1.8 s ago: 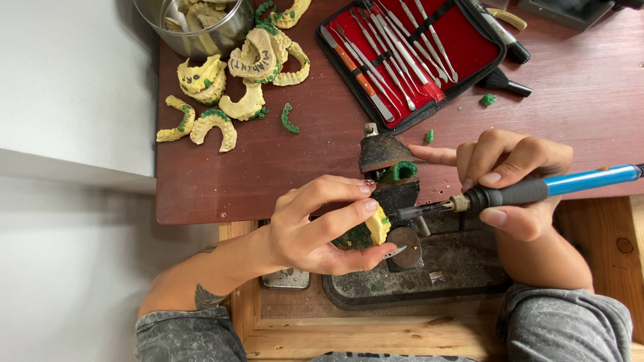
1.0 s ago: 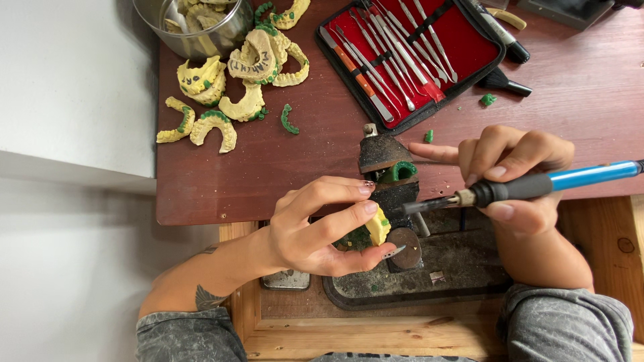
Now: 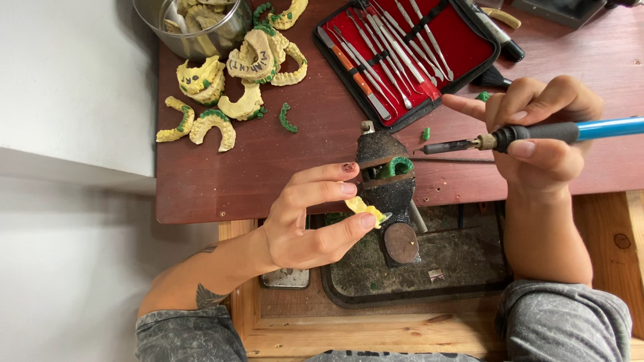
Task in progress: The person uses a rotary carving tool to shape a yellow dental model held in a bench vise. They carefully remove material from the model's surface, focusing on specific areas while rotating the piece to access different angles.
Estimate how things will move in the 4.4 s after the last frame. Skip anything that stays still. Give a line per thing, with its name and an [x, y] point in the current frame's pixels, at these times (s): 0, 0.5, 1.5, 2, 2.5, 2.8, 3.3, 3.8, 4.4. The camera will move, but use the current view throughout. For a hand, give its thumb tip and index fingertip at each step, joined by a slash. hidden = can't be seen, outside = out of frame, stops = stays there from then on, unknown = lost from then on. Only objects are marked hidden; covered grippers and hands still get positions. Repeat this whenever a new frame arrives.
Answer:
yellow dental arch model: [366, 210] [379, 217] [376, 224] stops
blue-handled electric carving pen: [545, 135] [533, 134] [534, 135] [535, 161] [517, 193] stops
left hand: [371, 215]/[368, 220] [392, 238]/[376, 205] [392, 247]/[372, 211] [391, 254]/[367, 217] stops
right hand: [518, 143]/[527, 125] [499, 143]/[511, 130] [498, 143]/[511, 129] [513, 177]/[508, 155] [486, 213]/[488, 186] stops

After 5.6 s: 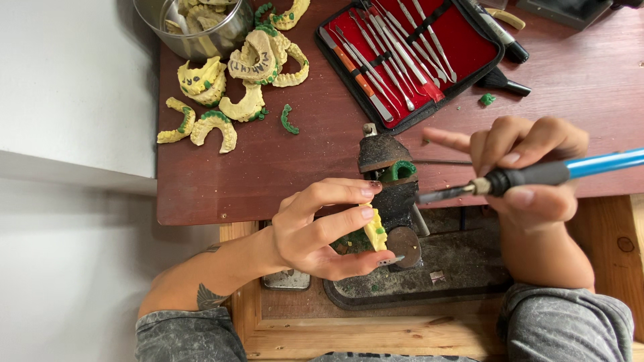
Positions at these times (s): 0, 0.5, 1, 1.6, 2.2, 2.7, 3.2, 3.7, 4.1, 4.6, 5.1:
blue-handled electric carving pen: [540, 175] [546, 139] [542, 139] [542, 140] [542, 163] [518, 201] stops
right hand: [515, 196]/[515, 171] [510, 146]/[522, 134] [506, 145]/[519, 135] [507, 146]/[519, 136] [516, 179]/[513, 160] [485, 223]/[488, 196] stops

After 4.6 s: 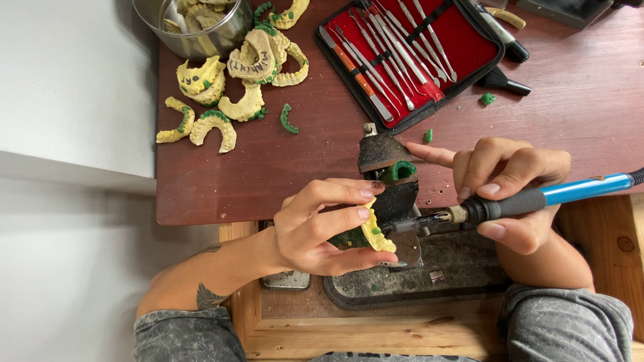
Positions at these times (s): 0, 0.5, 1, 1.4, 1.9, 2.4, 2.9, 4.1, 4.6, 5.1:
yellow dental arch model: [373, 229] [373, 229] [373, 229] [373, 230] [373, 230] [373, 231] [374, 230] [356, 206] [358, 192] [364, 194]
blue-handled electric carving pen: [520, 203] [519, 203] [517, 202] [518, 203] [519, 201] [517, 204] [519, 203] [559, 149] [550, 142] [540, 140]
left hand: [392, 264]/[368, 216] [391, 265]/[367, 217] [392, 263]/[368, 217] [393, 264]/[366, 218] [393, 263]/[366, 217] [392, 264]/[367, 219] [392, 262]/[368, 217] [340, 223]/[367, 190] [322, 209]/[344, 176] [358, 210]/[365, 184]
right hand: [484, 226]/[490, 198] [485, 224]/[489, 196] [482, 224]/[489, 196] [483, 224]/[490, 197] [484, 222]/[490, 195] [481, 226]/[489, 198] [485, 225]/[490, 196] [531, 163]/[538, 137] [516, 155]/[526, 137] [504, 150]/[516, 135]

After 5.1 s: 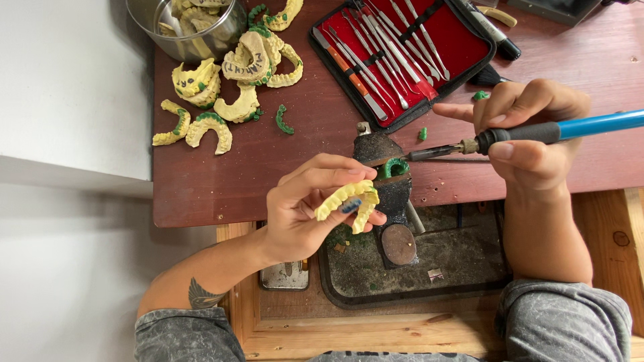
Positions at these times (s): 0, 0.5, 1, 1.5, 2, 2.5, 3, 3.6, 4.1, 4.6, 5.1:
yellow dental arch model: [357, 191] [362, 189] [365, 194] stops
blue-handled electric carving pen: [530, 135] [530, 134] [532, 136] [517, 174] [510, 176] stops
right hand: [496, 145]/[507, 130] [495, 145]/[507, 131] [496, 147]/[508, 133] [485, 192]/[498, 164] [479, 195]/[489, 168] [478, 197]/[488, 169] [477, 198]/[488, 169] [481, 199]/[492, 169] stops

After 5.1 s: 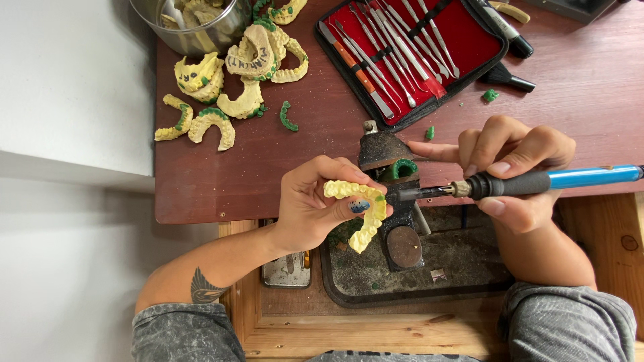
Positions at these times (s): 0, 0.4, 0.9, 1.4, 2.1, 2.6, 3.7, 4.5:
blue-handled electric carving pen: [523, 183] [525, 183] [521, 187] [521, 187] [521, 187] [523, 186] [550, 141] [544, 138]
right hand: [491, 204]/[505, 174] [491, 204]/[507, 174] [485, 207]/[503, 178] [485, 208]/[504, 179] [484, 206]/[501, 179] [486, 207]/[505, 178] [517, 152]/[528, 136] [509, 146]/[526, 133]

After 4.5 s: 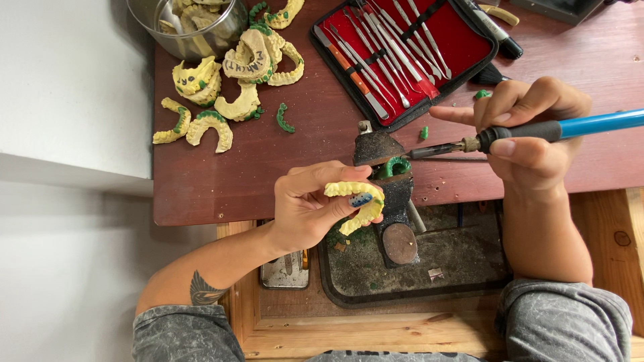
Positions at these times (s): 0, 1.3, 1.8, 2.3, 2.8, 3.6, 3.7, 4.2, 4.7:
yellow dental arch model: [372, 197] [376, 212] [381, 217] stops
blue-handled electric carving pen: [532, 134] [528, 173] [516, 182] stops
left hand: [359, 204]/[363, 174] [365, 226]/[360, 209] [376, 234]/[366, 219] [380, 236]/[366, 219] [375, 234]/[365, 218] stops
right hand: [499, 142]/[515, 129] [499, 192]/[504, 166] [482, 201]/[489, 177] stops

